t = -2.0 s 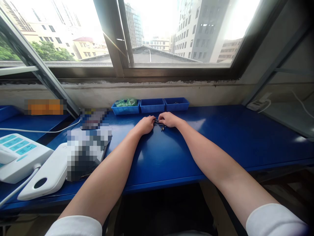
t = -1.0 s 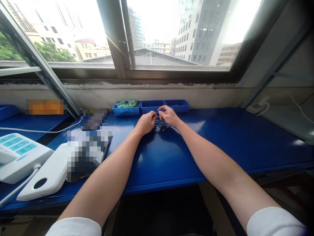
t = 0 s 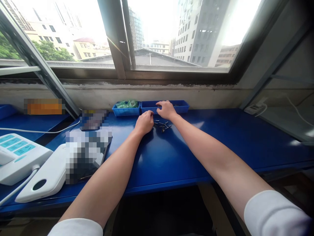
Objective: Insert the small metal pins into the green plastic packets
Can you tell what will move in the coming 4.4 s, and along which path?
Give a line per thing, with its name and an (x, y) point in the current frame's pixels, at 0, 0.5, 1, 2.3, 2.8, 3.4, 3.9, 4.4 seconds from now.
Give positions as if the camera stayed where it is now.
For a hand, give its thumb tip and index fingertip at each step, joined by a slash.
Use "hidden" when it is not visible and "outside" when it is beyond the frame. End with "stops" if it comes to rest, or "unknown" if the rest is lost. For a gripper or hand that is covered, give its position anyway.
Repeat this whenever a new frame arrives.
left hand: (152, 115)/(155, 114) (154, 118)/(156, 117) (157, 123)/(156, 123) (155, 116)/(156, 117) (154, 116)/(156, 117) (154, 119)/(153, 116) (157, 122)/(156, 120) (157, 123)/(157, 122)
right hand: (158, 109)/(156, 105) (154, 113)/(155, 108) (161, 116)/(159, 113) (159, 112)/(160, 120) (158, 115)/(158, 115) (170, 114)/(172, 105) (165, 116)/(166, 113) (161, 119)/(163, 121)

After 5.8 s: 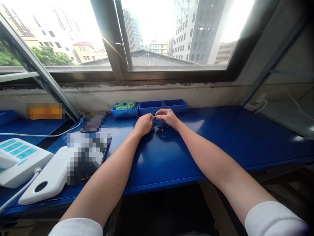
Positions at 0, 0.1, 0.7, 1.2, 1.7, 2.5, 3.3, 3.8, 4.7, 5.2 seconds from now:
small metal pin: hidden hidden hidden hidden hidden (155, 122) (157, 116) (156, 116) hidden hidden
left hand: (154, 116)/(155, 120) (154, 117)/(154, 118) (154, 119)/(153, 119) (155, 121)/(154, 120) (156, 123)/(154, 120) (152, 122)/(155, 123) (155, 119)/(157, 117) (154, 117)/(155, 117) (156, 122)/(153, 120) (156, 123)/(154, 122)
right hand: (156, 117)/(155, 116) (157, 114)/(156, 113) (159, 117)/(160, 106) (158, 118)/(159, 107) (157, 123)/(157, 122) (156, 123)/(156, 122) (158, 113)/(159, 121) (156, 113)/(159, 120) (168, 112)/(170, 104) (167, 114)/(169, 107)

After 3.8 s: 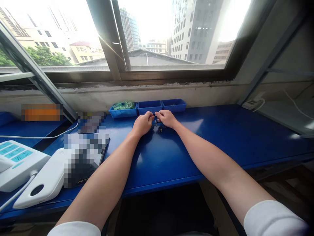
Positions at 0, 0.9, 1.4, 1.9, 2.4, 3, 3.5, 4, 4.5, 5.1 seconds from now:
small metal pin: hidden hidden hidden hidden (156, 123) (156, 122) (154, 117) (154, 117) (153, 115) (165, 105)
left hand: (153, 117)/(154, 117) (155, 122)/(152, 120) (155, 123)/(153, 122) (155, 123)/(153, 122) (155, 123)/(153, 122) (155, 123)/(153, 123) (153, 120)/(154, 116) (151, 117)/(152, 118) stops
right hand: (154, 113)/(158, 120) (167, 112)/(169, 104) (166, 114)/(167, 107) (157, 120)/(160, 120) (157, 122)/(157, 122) (156, 122)/(157, 122) (156, 117)/(155, 119) (155, 116)/(155, 116) (155, 114)/(155, 115) (167, 108)/(166, 105)

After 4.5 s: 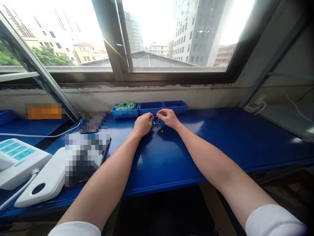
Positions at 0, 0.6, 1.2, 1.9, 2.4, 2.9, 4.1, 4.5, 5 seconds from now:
small metal pin: (155, 116) (167, 106) hidden hidden hidden hidden hidden hidden hidden
left hand: (153, 117)/(154, 119) (153, 118)/(152, 115) (156, 123)/(155, 122) (157, 125)/(157, 123) (157, 125)/(157, 125) (157, 122)/(158, 119) (155, 121)/(153, 119) (155, 122)/(153, 120) (154, 123)/(154, 123)
right hand: (156, 115)/(157, 116) (169, 110)/(168, 107) (168, 116)/(172, 106) (157, 120)/(161, 122) (158, 123)/(158, 123) (158, 118)/(159, 123) (158, 118)/(160, 108) (159, 117)/(161, 108) (156, 122)/(153, 122)

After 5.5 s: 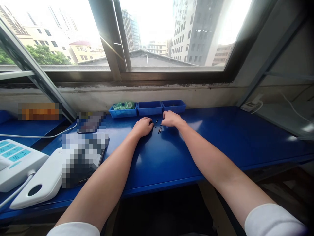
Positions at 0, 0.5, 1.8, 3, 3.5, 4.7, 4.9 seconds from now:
small metal pin: hidden (161, 123) (154, 116) hidden hidden hidden hidden
small metal pin: hidden hidden hidden (151, 128) (151, 127) (153, 119) (153, 118)
left hand: (153, 123)/(153, 122) (154, 123)/(153, 122) (152, 115)/(152, 119) (147, 119)/(149, 119) (146, 119)/(148, 119) (154, 122)/(153, 120) (153, 120)/(153, 117)
right hand: (164, 122)/(163, 119) (163, 126)/(162, 124) (155, 116)/(155, 116) (161, 115)/(161, 112) (151, 127)/(152, 124) (155, 118)/(154, 120) (154, 116)/(154, 120)

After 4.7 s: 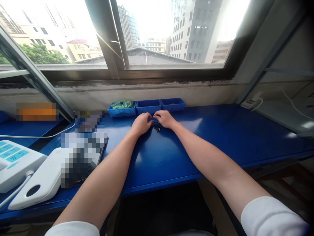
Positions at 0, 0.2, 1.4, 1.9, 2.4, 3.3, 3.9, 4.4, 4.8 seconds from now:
small metal pin: hidden hidden (153, 123) (153, 123) (153, 123) (152, 116) hidden hidden hidden
left hand: (153, 121)/(152, 118) (152, 118)/(152, 116) (149, 119)/(148, 119) (153, 124)/(151, 122) (149, 123)/(151, 123) (150, 116)/(152, 117) (150, 119)/(149, 116) (154, 123)/(153, 120) (151, 122)/(144, 118)
right hand: (154, 116)/(153, 118) (153, 115)/(153, 118) (168, 114)/(173, 103) (159, 116)/(159, 112) (154, 122)/(154, 122) (154, 117)/(153, 117) (170, 108)/(170, 103) (169, 114)/(173, 103) (153, 122)/(154, 116)

